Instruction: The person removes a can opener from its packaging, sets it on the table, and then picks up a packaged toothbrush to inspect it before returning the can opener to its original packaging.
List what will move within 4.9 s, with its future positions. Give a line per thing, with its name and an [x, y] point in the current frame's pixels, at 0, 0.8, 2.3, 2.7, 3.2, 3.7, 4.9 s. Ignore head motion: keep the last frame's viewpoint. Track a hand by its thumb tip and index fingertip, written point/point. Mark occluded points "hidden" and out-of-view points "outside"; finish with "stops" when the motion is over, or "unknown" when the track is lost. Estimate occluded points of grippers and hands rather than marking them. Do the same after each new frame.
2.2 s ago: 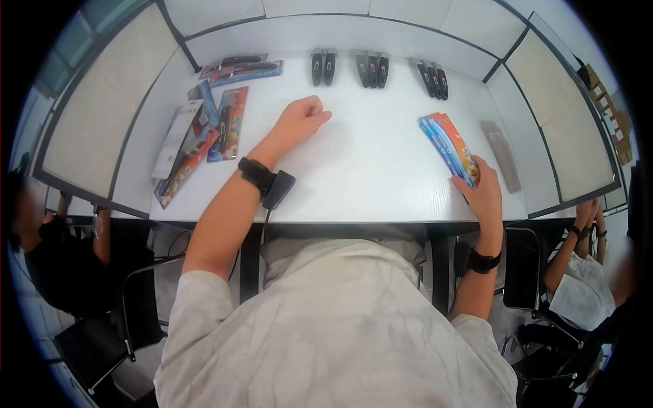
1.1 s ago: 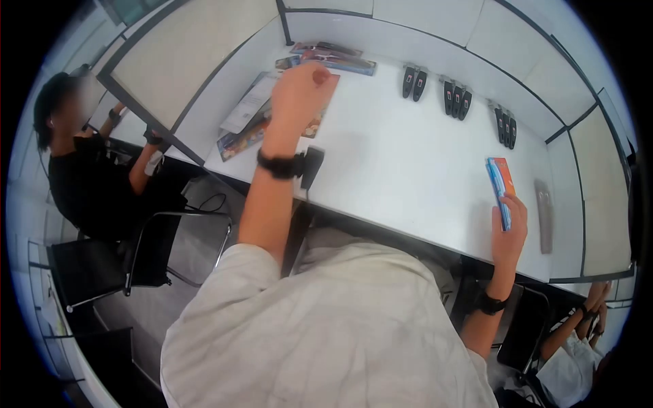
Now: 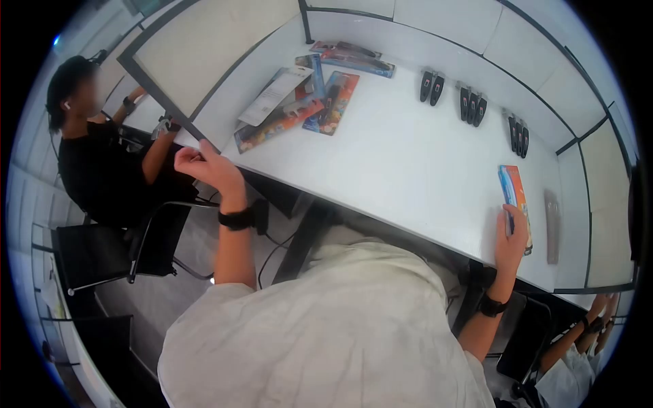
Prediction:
single orange and blue backing card: hidden hidden [392, 169] [422, 159] [561, 210] [560, 215] [560, 215]
clear plastic blister shell: hidden hidden [583, 204] [435, 157] [557, 214] [545, 192] [549, 214]
left hand: [205, 141]/[189, 141] [275, 121]/[263, 96] [410, 160]/[418, 152] [443, 161]/[441, 148] [452, 96]/[434, 75] [474, 103]/[468, 91] [189, 127]/[188, 123]
right hand: [504, 216]/[508, 208] [511, 216]/[528, 202] [579, 214]/[586, 216] [413, 203]/[437, 189] [554, 221]/[567, 217] [531, 187]/[542, 175] [541, 222]/[550, 213]

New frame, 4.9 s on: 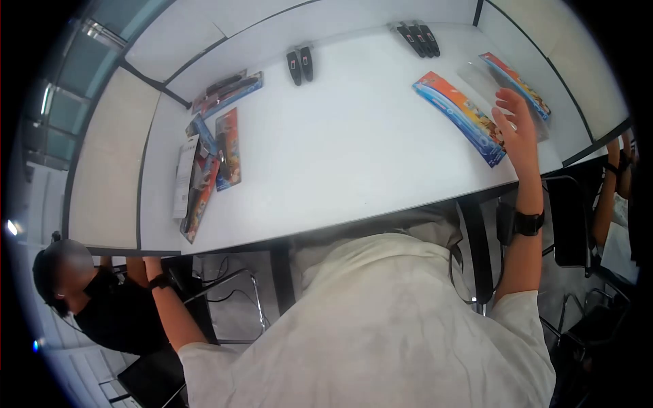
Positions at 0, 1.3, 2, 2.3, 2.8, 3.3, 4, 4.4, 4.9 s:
single orange and blue backing card: [516, 84] [516, 84] [516, 84] [516, 84] [516, 84] [516, 84] [523, 80] [420, 104] [420, 104]
bunch of black can openers with metal heads: [417, 39] [412, 33] [289, 164] [275, 172] [243, 202] [251, 197] [251, 199] stops
left hand: [153, 242]/[150, 238] [311, 205]/[322, 196] [289, 141]/[309, 142] [257, 152]/[281, 149] [239, 187]/[246, 174] [242, 182]/[247, 168] [240, 185]/[247, 171] stops
right hand: [496, 109]/[500, 92] [415, 38]/[423, 30] [317, 198]/[301, 150] [311, 207]/[287, 159] [510, 106]/[516, 91] [506, 118]/[511, 105] [537, 83]/[536, 79] [475, 93]/[475, 86] [521, 91]/[527, 91]

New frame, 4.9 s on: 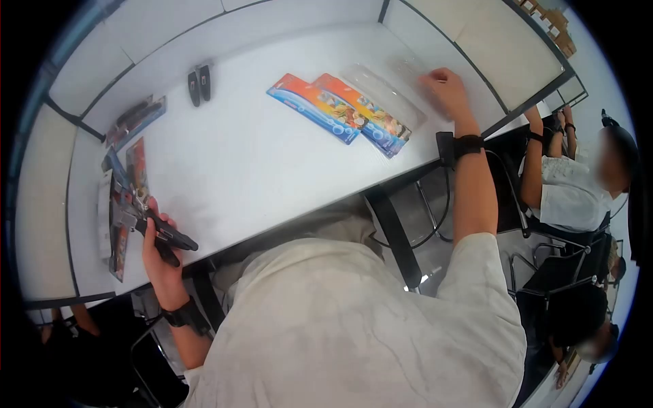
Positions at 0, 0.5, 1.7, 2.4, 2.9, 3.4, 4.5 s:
clear plastic blister shell: [385, 95] [385, 95] [385, 95] [415, 80] [416, 85] stops
bunch of black can openers with metal heads: [159, 231] [161, 230] [161, 231] [159, 231] [193, 205] [211, 130] [232, 69]
left hand: [148, 220]/[151, 202] [148, 220]/[151, 202] [148, 222]/[152, 204] [148, 220]/[152, 201] [193, 187]/[203, 173] [179, 176]/[191, 169] [93, 285]/[90, 279]
right hand: [423, 78]/[431, 77] [427, 72]/[432, 71] [408, 74]/[420, 66] [423, 90]/[429, 80] [270, 192]/[264, 170] [208, 129]/[212, 145] [232, 73]/[242, 64]

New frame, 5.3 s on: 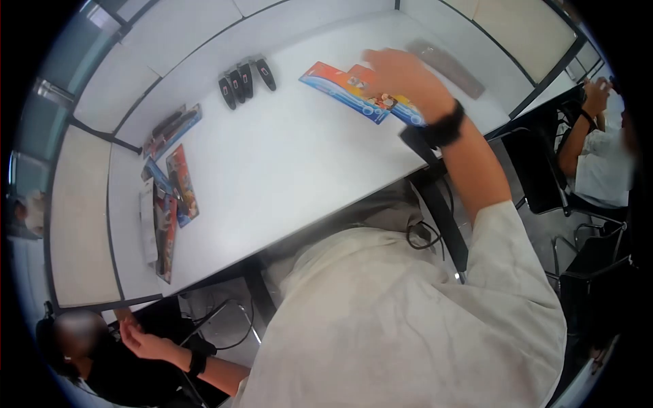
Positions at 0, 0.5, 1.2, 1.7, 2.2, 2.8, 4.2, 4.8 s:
pair of orange and blue backing cards: [396, 104] [400, 66] [273, 80] [260, 78] [327, 79] [332, 93] [376, 70] [376, 70]
packaged can opener with white printed back: [148, 220] [148, 220] [148, 220] [148, 220] [148, 220] [148, 220] [197, 125] [282, 108]
left hand: [127, 327]/[122, 321] [180, 280]/[185, 275] [273, 118]/[271, 109] [265, 111]/[264, 109] [256, 109]/[274, 111] [262, 117]/[275, 117] [212, 155]/[177, 136] [287, 128]/[278, 100]
right hand: [368, 91]/[369, 62] [405, 80]/[412, 79] [288, 79]/[288, 87] [284, 82]/[285, 88] [340, 71]/[344, 70] [345, 112]/[351, 72] [263, 100]/[258, 109] [282, 73]/[282, 67]

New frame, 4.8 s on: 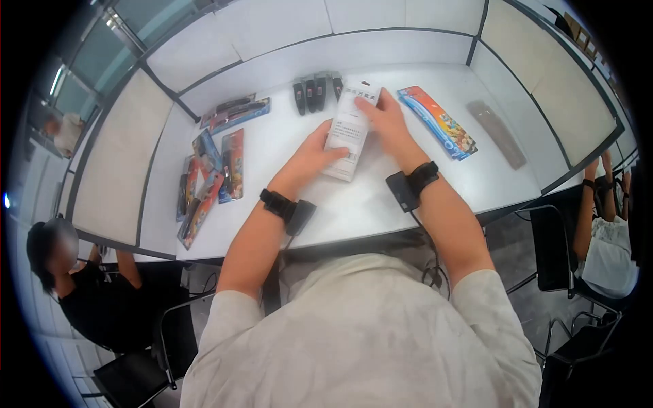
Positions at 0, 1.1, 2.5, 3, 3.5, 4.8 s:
packaged can opener with white printed back: [350, 131] [338, 156] [343, 151] [347, 153] [349, 152] [352, 150]
left hand: [351, 149]/[349, 122] [346, 146]/[349, 136] [343, 137]/[347, 131] [331, 126]/[349, 135] [334, 127]/[352, 135] [348, 149]/[354, 137]
right hand: [359, 99]/[359, 94] [357, 106]/[351, 108] [361, 101]/[360, 106] [360, 103]/[357, 105] [361, 102]/[358, 104] [366, 96]/[362, 100]

